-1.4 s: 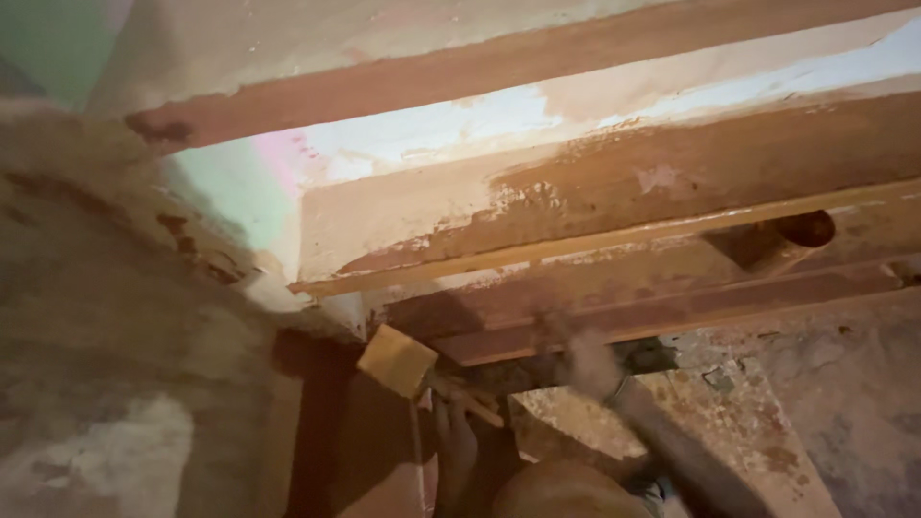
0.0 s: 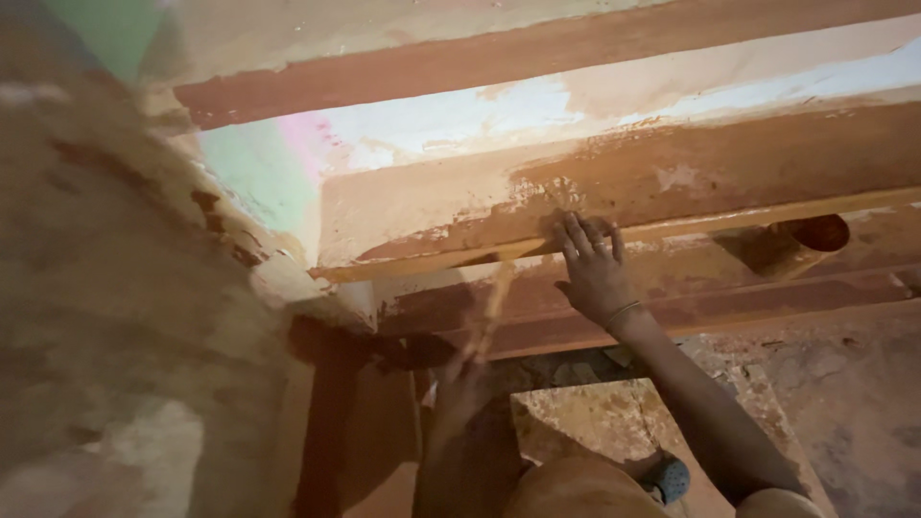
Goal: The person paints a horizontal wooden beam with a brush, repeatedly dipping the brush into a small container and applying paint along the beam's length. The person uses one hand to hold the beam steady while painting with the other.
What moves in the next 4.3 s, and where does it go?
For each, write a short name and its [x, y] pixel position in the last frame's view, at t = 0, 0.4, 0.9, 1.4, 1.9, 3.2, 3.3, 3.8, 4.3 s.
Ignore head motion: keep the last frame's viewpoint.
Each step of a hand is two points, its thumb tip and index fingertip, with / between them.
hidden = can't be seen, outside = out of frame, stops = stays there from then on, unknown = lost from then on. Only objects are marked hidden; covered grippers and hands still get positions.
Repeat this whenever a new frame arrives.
wooden-handled paintbrush: [495, 299] [321, 320] [541, 289] [318, 336] [522, 302] [339, 314] [328, 318] [491, 295] [572, 285]
left hand: [470, 339]/[470, 315] [356, 349]/[348, 330] [525, 334]/[526, 313] [353, 348]/[345, 333] [504, 337]/[502, 313] [358, 350]/[361, 342] [347, 348]/[348, 337] [501, 337]/[489, 316] [586, 345]/[570, 319]
right hand: [550, 281]/[553, 214] [551, 284]/[554, 217] [559, 283]/[555, 219] [558, 281]/[556, 219] [554, 280]/[556, 216] [553, 280]/[554, 217] [552, 281]/[554, 216] [560, 274]/[552, 218] [614, 325]/[607, 304]

